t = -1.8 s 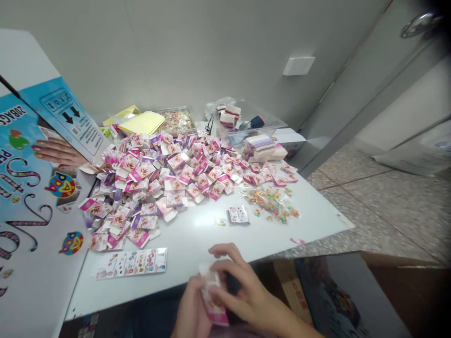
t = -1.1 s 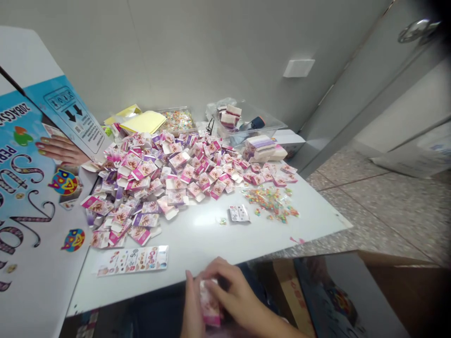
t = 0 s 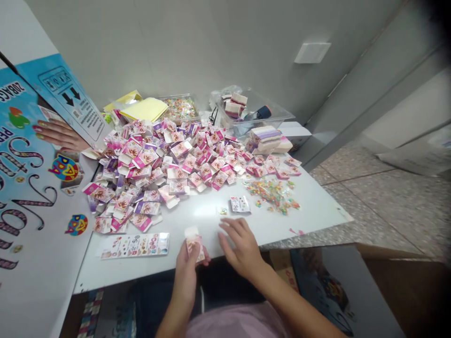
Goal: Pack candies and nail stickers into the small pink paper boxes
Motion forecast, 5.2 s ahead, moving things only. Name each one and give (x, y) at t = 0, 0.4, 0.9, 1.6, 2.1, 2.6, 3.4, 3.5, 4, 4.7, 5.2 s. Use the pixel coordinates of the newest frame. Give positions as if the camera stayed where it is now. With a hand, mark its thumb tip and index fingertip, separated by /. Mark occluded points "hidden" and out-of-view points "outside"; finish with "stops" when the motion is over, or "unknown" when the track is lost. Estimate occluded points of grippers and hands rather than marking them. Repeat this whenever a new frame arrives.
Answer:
small pink paper box: (195, 247) (191, 239) (196, 219) (196, 221) (198, 223) (194, 245) (217, 271) (213, 270) (218, 270) (215, 266) (208, 263)
folded nail sticker sheet: (240, 205) (240, 203) (241, 217) (230, 238) (228, 208) (239, 246) (234, 258) (219, 253) (221, 256) (218, 255) (227, 275)
small wrapped candy: (223, 211) (223, 211) (223, 211) (223, 211) (223, 211) (223, 228) (223, 261) (223, 261) (223, 259) (222, 257) (228, 278)
left hand: (203, 242)/(204, 242) (199, 236)/(197, 233) (207, 232)/(196, 216) (224, 251)/(229, 253) (194, 234)/(197, 222) (191, 249)/(192, 238) (210, 251)/(219, 268) (202, 248)/(216, 270) (209, 251)/(220, 268) (208, 250)/(223, 264) (201, 250)/(216, 258)
right hand: (221, 237)/(215, 226) (233, 211)/(243, 200) (241, 214)/(242, 214) (227, 243)/(221, 240) (230, 220)/(221, 213) (243, 256)/(231, 252) (229, 261)/(222, 250) (225, 264)/(213, 256) (226, 258)/(212, 252) (231, 255)/(212, 245) (238, 274)/(220, 273)

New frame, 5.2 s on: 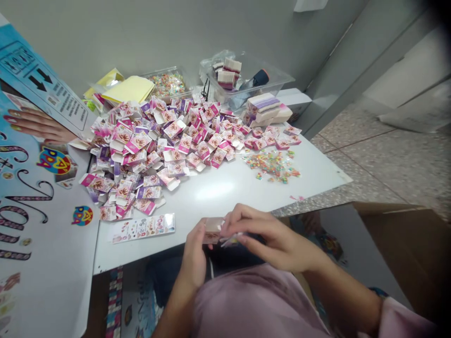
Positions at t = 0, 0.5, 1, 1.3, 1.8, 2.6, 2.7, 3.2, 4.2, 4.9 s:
small pink paper box: (212, 232) (212, 240) (218, 231) (224, 231) (223, 232) (225, 233) (225, 233) (215, 232) (213, 241) (258, 128)
folded nail sticker sheet: (231, 238) (214, 248) (236, 239) (231, 220) (222, 224) hidden hidden hidden hidden hidden
left hand: (204, 223)/(220, 228) (207, 226)/(226, 231) (206, 224)/(223, 218) (215, 226)/(227, 215) (209, 223)/(231, 222) (217, 221)/(231, 226) (219, 222)/(234, 228) (213, 222)/(220, 228) (195, 216)/(216, 218) (187, 222)/(197, 219)
right hand: (241, 238)/(224, 239) (226, 269)/(213, 265) (247, 243)/(238, 237) (243, 224)/(233, 211) (233, 226)/(223, 219) (231, 231)/(222, 232) (231, 229)/(223, 238) (227, 237)/(219, 221) (215, 235)/(206, 233) (262, 123)/(259, 131)

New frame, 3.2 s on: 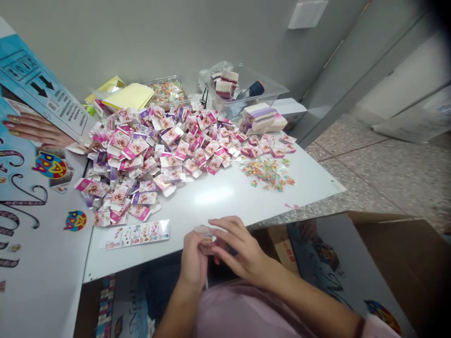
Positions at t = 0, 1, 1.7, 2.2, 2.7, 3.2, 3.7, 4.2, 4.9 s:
small pink paper box: (206, 242) (207, 250) (252, 138) hidden hidden hidden hidden hidden hidden
nail sticker strip: (137, 235) (137, 235) (137, 235) (137, 235) (140, 236) (197, 226) (230, 227) (216, 228) (229, 201)
left hand: (207, 231)/(213, 237) (188, 225)/(210, 227) (181, 230)/(192, 227) (154, 258)/(173, 251) (149, 261)/(145, 253) (209, 247)/(188, 227) (231, 235)/(231, 242) (206, 216)/(213, 215) (227, 193)/(230, 200)
right hand: (219, 247)/(212, 231) (208, 244)/(199, 242) (256, 133)/(254, 140) (165, 238)/(153, 227) (166, 247)/(158, 223) (211, 222)/(210, 220) (246, 201)/(239, 200) (220, 236)/(214, 225) (236, 203)/(230, 188)

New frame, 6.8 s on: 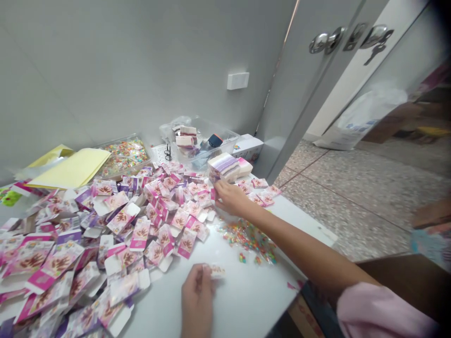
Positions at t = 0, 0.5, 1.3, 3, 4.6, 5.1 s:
nail sticker strip: (215, 271) (217, 273) (216, 273) (215, 272) (201, 263) (201, 267)
small pink paper box: (215, 194) (255, 204) (258, 184) hidden hidden hidden
left hand: (210, 266)/(214, 277) (213, 268)/(216, 279) (212, 268)/(215, 278) (210, 268)/(214, 279) (196, 264)/(200, 263) (197, 264)/(199, 261)
right hand: (218, 198)/(214, 193) (261, 207)/(249, 190) (257, 182)/(263, 176) (236, 175)/(250, 166) (175, 205)/(184, 190) (168, 213)/(174, 201)

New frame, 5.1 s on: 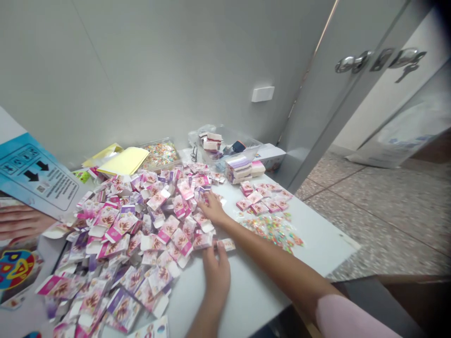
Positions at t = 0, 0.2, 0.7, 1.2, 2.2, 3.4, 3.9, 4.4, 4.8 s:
nail sticker strip: (225, 245) (226, 245) (227, 249) (242, 316) hidden (265, 261) (266, 263) (266, 289) (267, 323)
small pink paper box: (203, 241) (203, 241) (203, 241) (203, 241) (214, 244) (209, 268) (208, 281) (207, 298) (225, 314)
left hand: (223, 241)/(223, 241) (221, 240)/(224, 244) (223, 246)/(224, 254) (236, 308)/(242, 322) (219, 286)/(215, 270) (220, 293)/(211, 265) unknown
right hand: (197, 201)/(201, 193) (197, 200)/(199, 194) (244, 204)/(231, 211) (246, 322)/(244, 325) (257, 260)/(254, 251) (264, 264)/(258, 264) (259, 271)/(262, 278) (267, 272)/(266, 281) (271, 330)/outside

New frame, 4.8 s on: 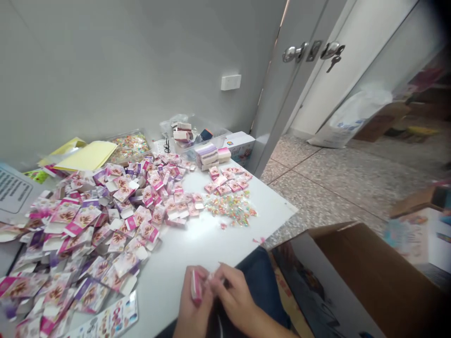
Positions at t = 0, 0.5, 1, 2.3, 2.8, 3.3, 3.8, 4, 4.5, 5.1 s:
nail sticker strip: (211, 278) (211, 263) (201, 254) hidden hidden hidden hidden hidden hidden hidden
small pink paper box: (197, 285) (184, 273) (197, 266) (190, 262) (191, 266) (182, 274) (188, 277) (192, 280) (190, 277) (191, 275)
small wrapped candy: hidden (210, 264) (201, 255) hidden hidden hidden hidden hidden hidden hidden
left hand: (210, 283)/(207, 284) (196, 269)/(194, 266) (217, 275)/(205, 265) (187, 251)/(202, 256) (191, 262)/(207, 261) (186, 262)/(196, 270) (180, 256)/(199, 262) (178, 256)/(204, 262) (191, 258)/(201, 268) (195, 266)/(198, 264)
right hand: (211, 281)/(216, 293) (210, 256)/(209, 260) (212, 253)/(205, 255) (216, 255)/(211, 271) (195, 273)/(190, 280) (196, 280)/(184, 261) (198, 272)/(187, 267) (197, 266)/(192, 269) (201, 278)/(188, 272) (195, 279)/(192, 278)

